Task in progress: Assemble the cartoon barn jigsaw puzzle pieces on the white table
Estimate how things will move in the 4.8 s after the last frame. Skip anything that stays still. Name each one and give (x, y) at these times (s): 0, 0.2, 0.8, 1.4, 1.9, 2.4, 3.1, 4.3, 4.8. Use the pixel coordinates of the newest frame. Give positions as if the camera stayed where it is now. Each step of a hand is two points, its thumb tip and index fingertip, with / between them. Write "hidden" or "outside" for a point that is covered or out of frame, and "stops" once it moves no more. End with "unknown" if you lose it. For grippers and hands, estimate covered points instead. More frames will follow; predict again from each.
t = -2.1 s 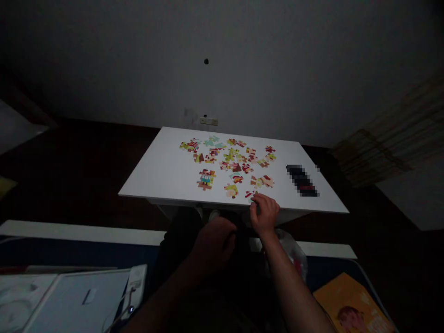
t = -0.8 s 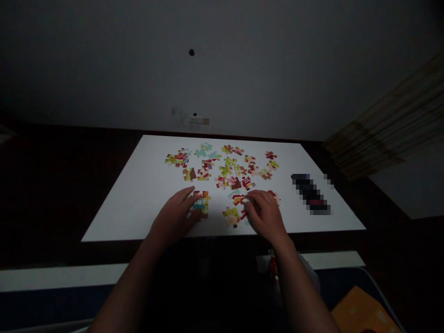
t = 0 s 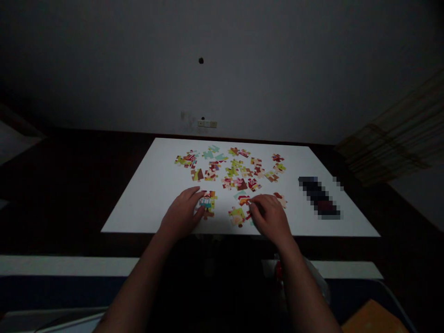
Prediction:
left hand: (203, 207)/(207, 193) (203, 207)/(208, 195) (203, 207)/(207, 195) (203, 207)/(208, 196) (202, 207)/(208, 197) (203, 207)/(208, 197) (201, 208)/(207, 197) (190, 164)/(182, 156) (193, 157)/(189, 150)
right hand: (254, 206)/(250, 203) (254, 206)/(250, 203) (256, 206)/(251, 204) (257, 207)/(253, 207) (257, 208)/(256, 215) stops

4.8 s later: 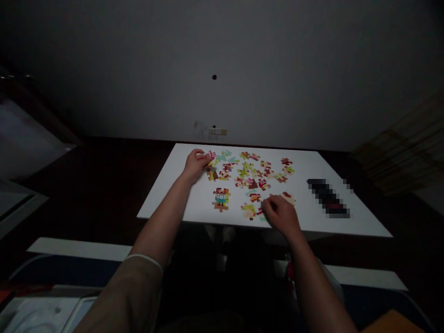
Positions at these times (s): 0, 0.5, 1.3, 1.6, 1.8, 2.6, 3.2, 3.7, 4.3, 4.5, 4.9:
red jigsaw piece with barn arch and yellow edge: (210, 156) (221, 178) (225, 188) (227, 192) stops
left hand: (211, 158)/(207, 152) (226, 178)/(223, 174) (225, 185)/(224, 179) (233, 206)/(230, 189) (235, 211)/(229, 189) (233, 209)/(228, 190) (233, 209)/(229, 191) (232, 209)/(226, 190) stops

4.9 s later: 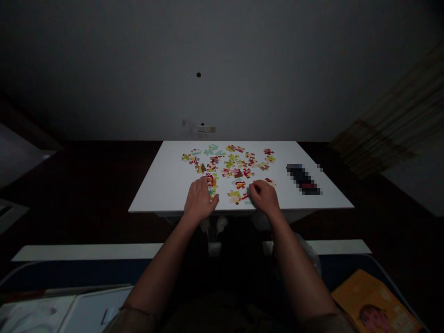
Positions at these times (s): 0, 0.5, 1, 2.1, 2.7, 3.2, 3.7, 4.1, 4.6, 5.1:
red jigsaw piece with white barn trim: (248, 172) (248, 171) (247, 172) (205, 181) (207, 180) (207, 179) (203, 179) (205, 181) stops
left hand: (216, 195)/(212, 178) (222, 201)/(220, 184) (220, 203)/(220, 189) (204, 195)/(206, 180) (207, 186)/(208, 178) (207, 186)/(208, 179) (203, 186)/(200, 170) (203, 187)/(207, 179) (203, 188)/(207, 181) (202, 188)/(198, 171)
right hand: (253, 186)/(252, 191) (250, 177)/(254, 170) (253, 180)/(249, 167) (217, 184)/(213, 181) (216, 190)/(212, 183) (216, 190)/(212, 183) (216, 190)/(212, 183) (216, 191)/(212, 184) (216, 191)/(213, 186) (223, 189)/(220, 177)

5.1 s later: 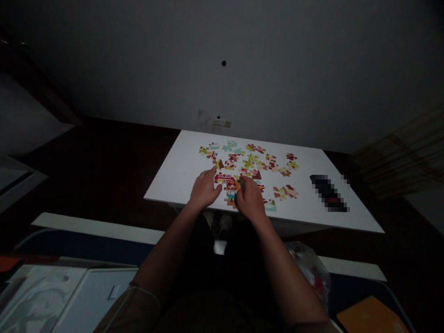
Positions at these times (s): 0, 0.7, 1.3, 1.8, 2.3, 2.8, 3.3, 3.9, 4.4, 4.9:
red jigsaw piece with white barn trim: (221, 179) (221, 180) (219, 181) (214, 184) stops
red jigsaw piece with blue barn window: (212, 154) (212, 154) (212, 154) (212, 154) (212, 154) (212, 154) (212, 154) (213, 154) (223, 172) (224, 178)
left hand: (220, 185)/(218, 167) (220, 184)/(221, 166) (218, 186)/(223, 176) (214, 188)/(219, 183) (214, 187)/(218, 184) (213, 186)/(217, 181) (207, 162)/(210, 150) (211, 158)/(211, 151) (222, 175)/(226, 172) (221, 177)/(224, 176)
right hand: (243, 190)/(240, 177) (239, 189)/(238, 176) (235, 190)/(231, 185) (235, 190)/(231, 185) (252, 197)/(251, 205) (235, 210)/(230, 202) (235, 206)/(230, 198) stops

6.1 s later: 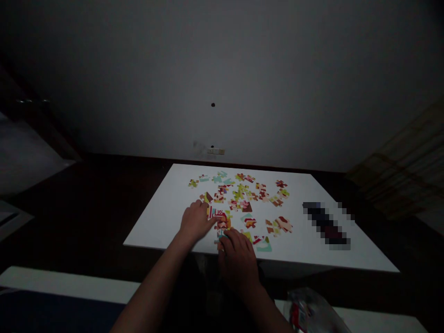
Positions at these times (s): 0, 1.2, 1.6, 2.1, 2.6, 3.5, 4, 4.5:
red jigsaw piece with white barn trim: hidden hidden hidden hidden hidden (199, 224) (196, 222) (199, 214)
left hand: (219, 217)/(209, 209) (206, 213)/(217, 207) (212, 216)/(219, 206) (212, 218)/(218, 203) (215, 216)/(220, 212) (202, 223)/(203, 206) (200, 228)/(199, 215) (200, 217)/(203, 207)

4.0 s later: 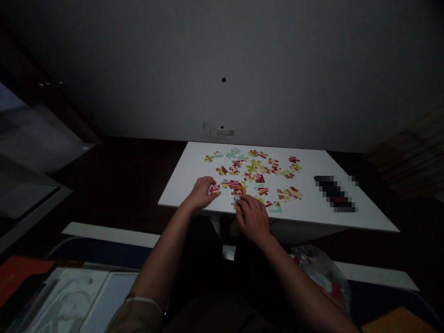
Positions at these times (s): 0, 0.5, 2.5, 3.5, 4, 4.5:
left hand: (218, 193)/(216, 183) (217, 185)/(219, 177) (196, 175)/(193, 182) (194, 172)/(187, 181) (194, 172)/(188, 182) (200, 174)/(193, 184)

